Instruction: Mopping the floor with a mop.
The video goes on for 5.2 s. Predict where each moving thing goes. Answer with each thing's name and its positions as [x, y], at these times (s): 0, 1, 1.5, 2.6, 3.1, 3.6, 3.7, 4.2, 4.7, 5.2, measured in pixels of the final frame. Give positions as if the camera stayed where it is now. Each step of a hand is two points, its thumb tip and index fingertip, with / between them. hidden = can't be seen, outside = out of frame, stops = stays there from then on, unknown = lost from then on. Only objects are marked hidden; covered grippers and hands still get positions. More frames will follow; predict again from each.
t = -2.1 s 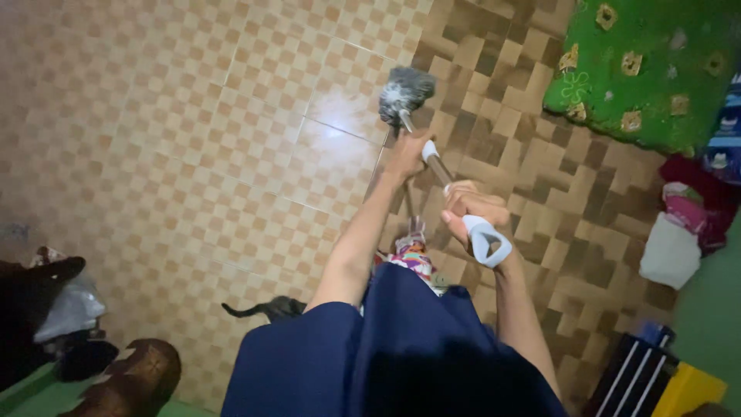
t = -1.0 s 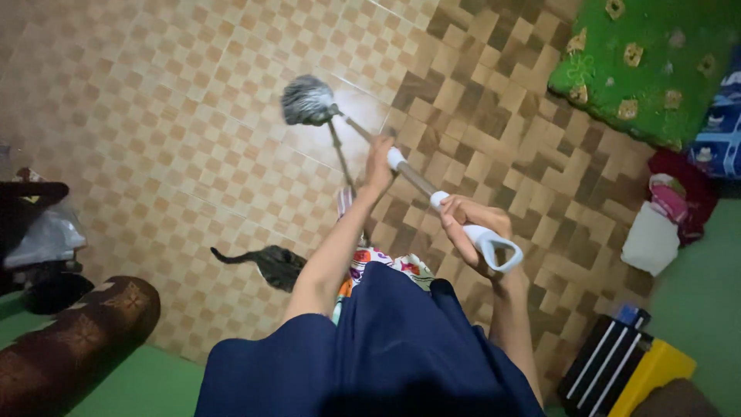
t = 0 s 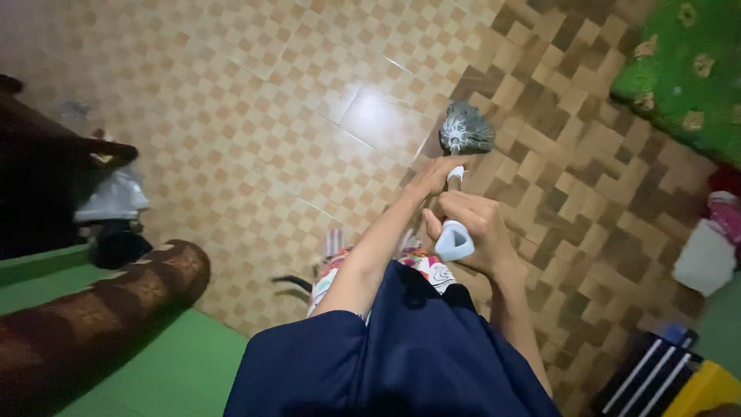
mop with gray string head: [455, 175] [264, 188] [370, 160] [274, 83] [228, 126] [236, 173] [262, 182] [398, 206] [356, 229] [170, 269]
left hand: [455, 172]/[467, 160] [291, 188]/[284, 176] [392, 161]/[390, 151] [289, 99]/[287, 85] [250, 138]/[246, 122] [259, 173]/[258, 156] [285, 179]/[284, 164] [411, 195]/[415, 186] [379, 215]/[380, 199] [218, 245]/[211, 233]
right hand: [426, 214]/[442, 220] [291, 244]/[304, 251] [369, 218]/[376, 235] [293, 112]/[315, 119] [257, 124]/[272, 144] [254, 209]/[270, 218] [286, 224]/[300, 234] [419, 269]/[419, 283] [325, 305]/[338, 314] [137, 357]/[154, 360]

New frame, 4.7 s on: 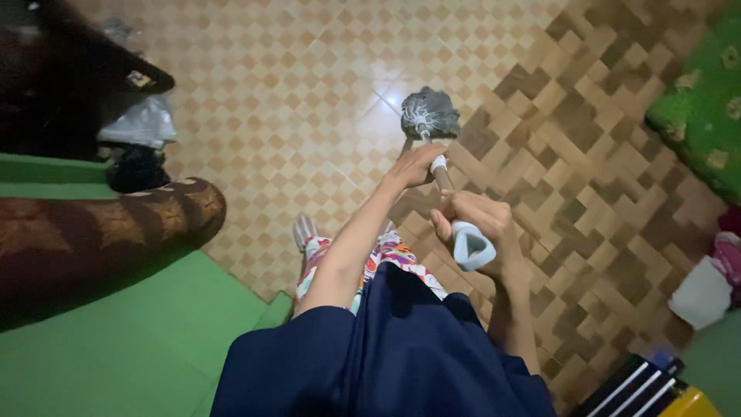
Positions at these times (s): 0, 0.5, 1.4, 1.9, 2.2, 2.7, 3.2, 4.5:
mop with gray string head: [439, 164] [248, 169] [187, 68] outside [155, 57] [163, 160] [126, 85] [159, 168]
left hand: [440, 169]/[446, 152] [278, 170]/[276, 154] [221, 73]/[220, 74] [208, 28]/[197, 17] [213, 74]/[194, 60] [211, 146]/[213, 142] [183, 87]/[168, 77] [225, 162]/[218, 159]
right hand: [435, 208]/[447, 218] [237, 228]/[255, 233] [164, 117]/[159, 103] [154, 19]/[164, 22] [145, 69]/[154, 85] [72, 189]/[112, 192] [58, 114]/[79, 117] [64, 188]/[79, 194]

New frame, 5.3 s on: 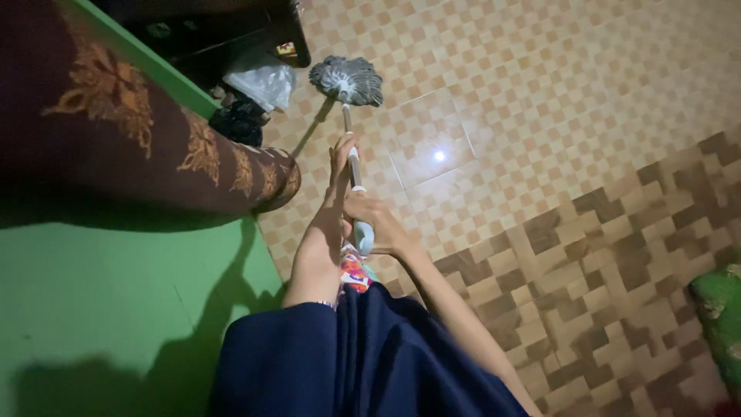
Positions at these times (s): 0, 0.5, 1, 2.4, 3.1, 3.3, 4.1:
mop with gray string head: [353, 155] [410, 255] [494, 320] [342, 345] outside [428, 401] outside
left hand: [361, 146]/[360, 142] [410, 237]/[405, 237] [484, 286]/[482, 286] [358, 308]/[350, 299] [417, 372]/[409, 373] [430, 352]/[424, 352] [460, 396]/[458, 402]
right hand: [345, 224]/[355, 220] [460, 325]/[477, 335] outside outside outside outside outside

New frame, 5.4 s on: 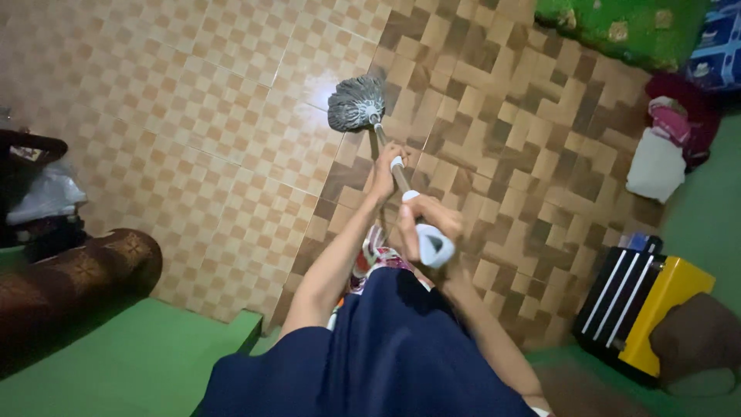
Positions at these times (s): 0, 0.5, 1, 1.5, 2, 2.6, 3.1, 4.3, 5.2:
mop with gray string head: [396, 163] [390, 192] [407, 164] [441, 114] [469, 184] [486, 197] [495, 126] [493, 85] [509, 118]
left hand: [401, 157]/[403, 163] [407, 201]/[402, 202] [417, 174]/[411, 174] [434, 145]/[439, 133] [472, 209]/[466, 196] [473, 209]/[467, 208] [484, 167]/[483, 148] [486, 117]/[491, 101] [514, 152]/[506, 137]
right hand: [407, 209]/[405, 214] [396, 209]/[404, 225] [421, 173]/[424, 198] [409, 161]/[410, 167] [492, 251]/[493, 263] [497, 286]/[500, 296] [486, 196]/[488, 193] [488, 129]/[481, 133] [516, 167]/[511, 175]

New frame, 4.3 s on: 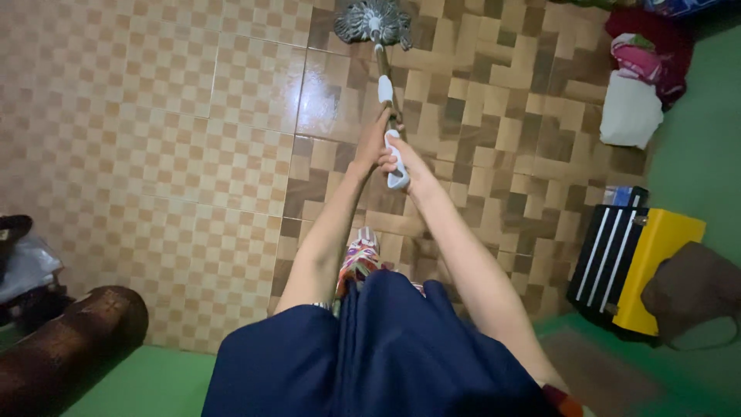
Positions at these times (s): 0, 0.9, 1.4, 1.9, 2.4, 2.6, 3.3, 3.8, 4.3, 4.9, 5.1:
mop with gray string head: [386, 89] [423, 113] [464, 198] [451, 139] [449, 213] [449, 231] [483, 95] [466, 216] [480, 176] [487, 154] [482, 215]
left hand: [390, 123]/[392, 104] [439, 146]/[429, 130] [465, 232]/[457, 214] [462, 173]/[464, 179] [447, 253]/[441, 233] [445, 265]/[442, 252] [481, 132]/[486, 142] [455, 254]/[455, 241] [468, 212]/[468, 200] [476, 186]/[475, 185] [463, 247]/[462, 226]
right hand: [389, 138]/[384, 142] [439, 164]/[437, 173] [477, 260]/[475, 269] [459, 192]/[457, 209] [453, 284]/[447, 296] [450, 298]/[442, 313] [478, 137]/[476, 145] [462, 266]/[452, 282] [466, 221]/[458, 226] [482, 204]/[472, 220] [470, 264]/[457, 283]

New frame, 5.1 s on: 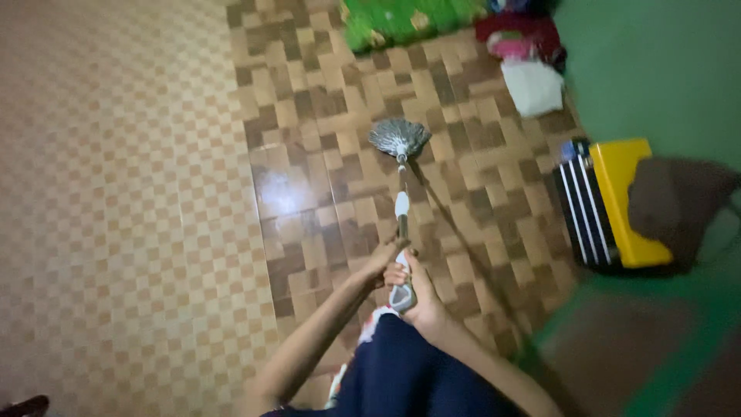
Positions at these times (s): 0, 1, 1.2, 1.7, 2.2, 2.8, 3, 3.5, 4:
mop with gray string head: [402, 204] [432, 105] [439, 107] [460, 103] [472, 75] [445, 219] [443, 213] [466, 170] [467, 222]
left hand: [402, 239]/[399, 224] [436, 129]/[434, 127] [443, 142]/[440, 135] [459, 137]/[455, 128] [459, 129]/[464, 133] [436, 263]/[445, 262] [432, 262]/[437, 267] [464, 234]/[459, 231] [455, 289]/[454, 291]
right hand: [408, 248]/[404, 269] [436, 137]/[434, 153] [447, 150]/[444, 163] [468, 136]/[465, 152] [476, 115]/[469, 122] [440, 273]/[431, 280] [441, 268]/[430, 271] [460, 229]/[447, 231] [451, 274]/[441, 279]

